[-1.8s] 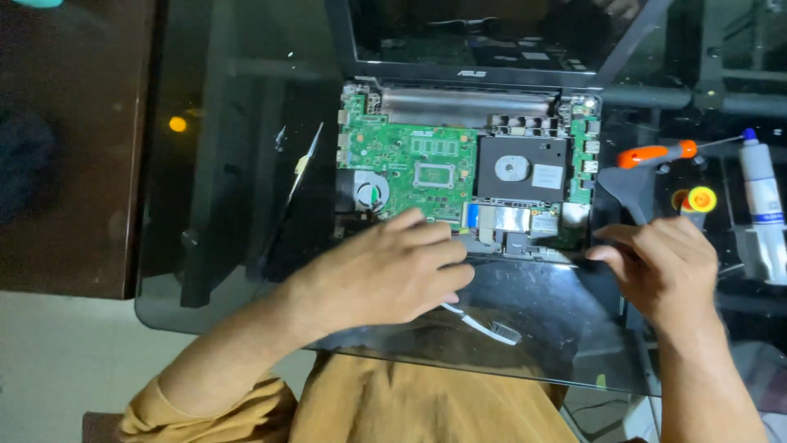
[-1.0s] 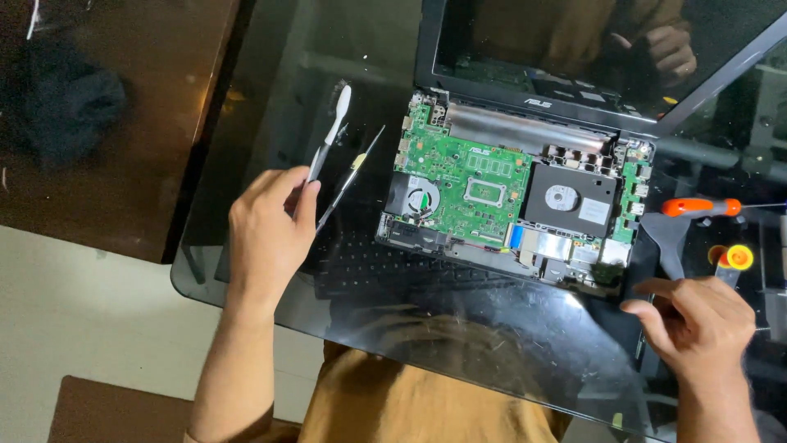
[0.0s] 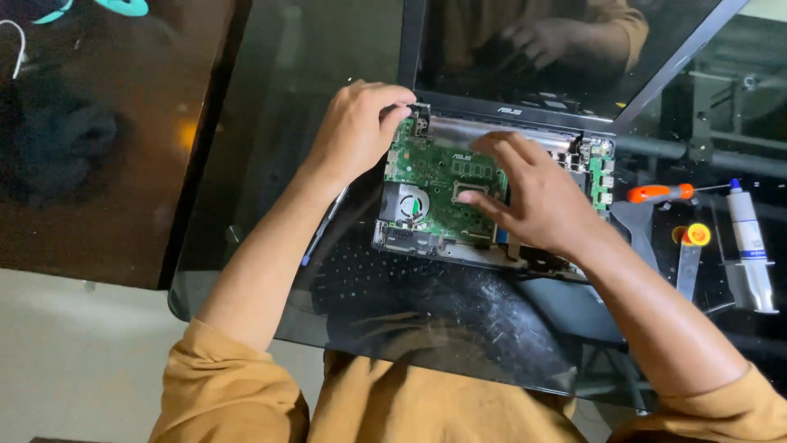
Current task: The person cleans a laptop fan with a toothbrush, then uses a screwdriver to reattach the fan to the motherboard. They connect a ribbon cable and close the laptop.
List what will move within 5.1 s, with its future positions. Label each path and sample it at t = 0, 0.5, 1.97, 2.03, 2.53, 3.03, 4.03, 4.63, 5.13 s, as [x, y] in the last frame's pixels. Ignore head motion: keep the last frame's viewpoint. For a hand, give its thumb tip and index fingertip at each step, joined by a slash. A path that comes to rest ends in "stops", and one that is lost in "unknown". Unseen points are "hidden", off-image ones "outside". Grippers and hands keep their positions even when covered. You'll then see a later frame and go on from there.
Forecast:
black ASUS laptop with lid sticker: [497, 182] [497, 182] [497, 182] [497, 182] [499, 160] [503, 192] stops
thin black screwdriver with taped shaft: [332, 212] [332, 212] [332, 212] [332, 212] [332, 212] [332, 212] [332, 212] [344, 193] [388, 104]
left hand: [408, 110]/[416, 98] [399, 123]/[413, 128] [430, 212]/[433, 186] [429, 224]/[439, 194] [420, 270]/[448, 234] [400, 141]/[396, 150] [433, 78]/[428, 73] [333, 226]/[325, 221] [363, 123]/[370, 115]
right hand: [463, 200]/[473, 147] [442, 164]/[434, 126] unknown

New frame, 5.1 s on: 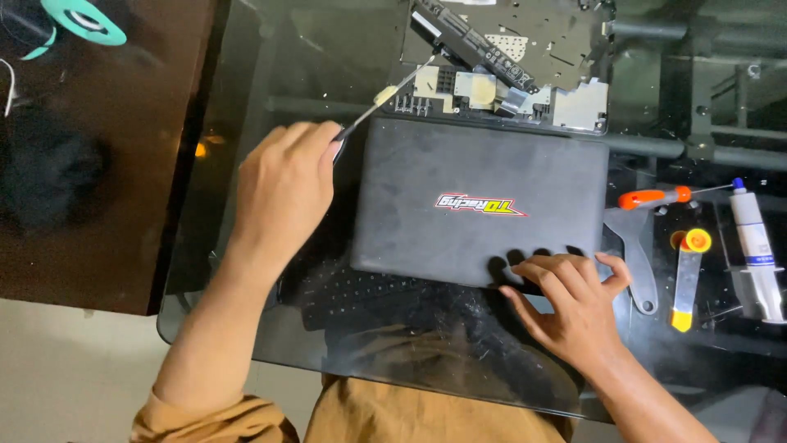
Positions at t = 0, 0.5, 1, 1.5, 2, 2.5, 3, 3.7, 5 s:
thin black screwdriver with taped shaft: [352, 127] [378, 81] [377, 85] [393, 87] [366, 79] [371, 83] [370, 86] [329, 204] [323, 217]
left hand: [327, 148]/[333, 139] [349, 87]/[355, 90] [349, 89]/[357, 94] [365, 87]/[374, 96] [339, 80]/[351, 85] [348, 86]/[359, 86] [349, 89]/[361, 85] [331, 227]/[328, 218] [318, 244]/[313, 230]
right hand: [506, 279]/[519, 272] [509, 277]/[528, 271] [507, 275]/[528, 270] [506, 274]/[528, 269] [505, 274]/[529, 267] [504, 275]/[529, 267] [505, 275]/[530, 267] [499, 288]/[525, 268] [499, 83]/[520, 53]

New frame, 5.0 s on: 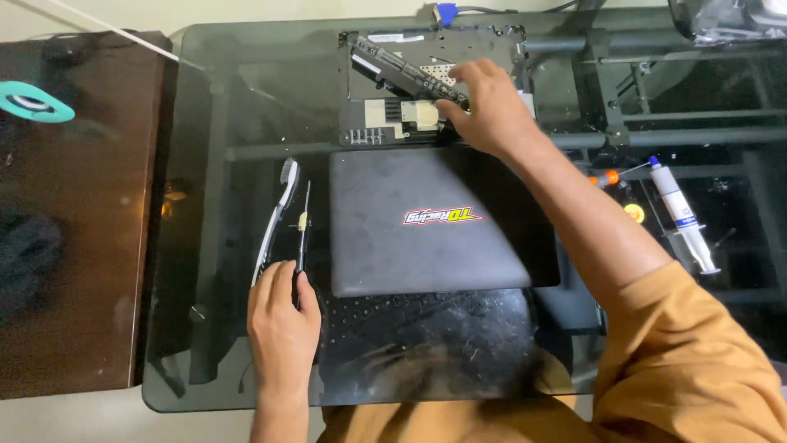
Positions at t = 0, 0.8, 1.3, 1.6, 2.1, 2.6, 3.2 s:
long black laptop battery: [409, 76] [503, 61] [589, 103] [581, 90] [583, 65] stops
flat black notched cover plate: [482, 52] [482, 52] [482, 52] [482, 52] [482, 52] [485, 55] [599, 74]
right hand: [441, 105]/[453, 77] [525, 116]/[534, 94] [580, 142]/[602, 130] [571, 134]/[593, 130] [482, 104]/[496, 55] [514, 91]/[497, 79] [615, 134]/[592, 114]

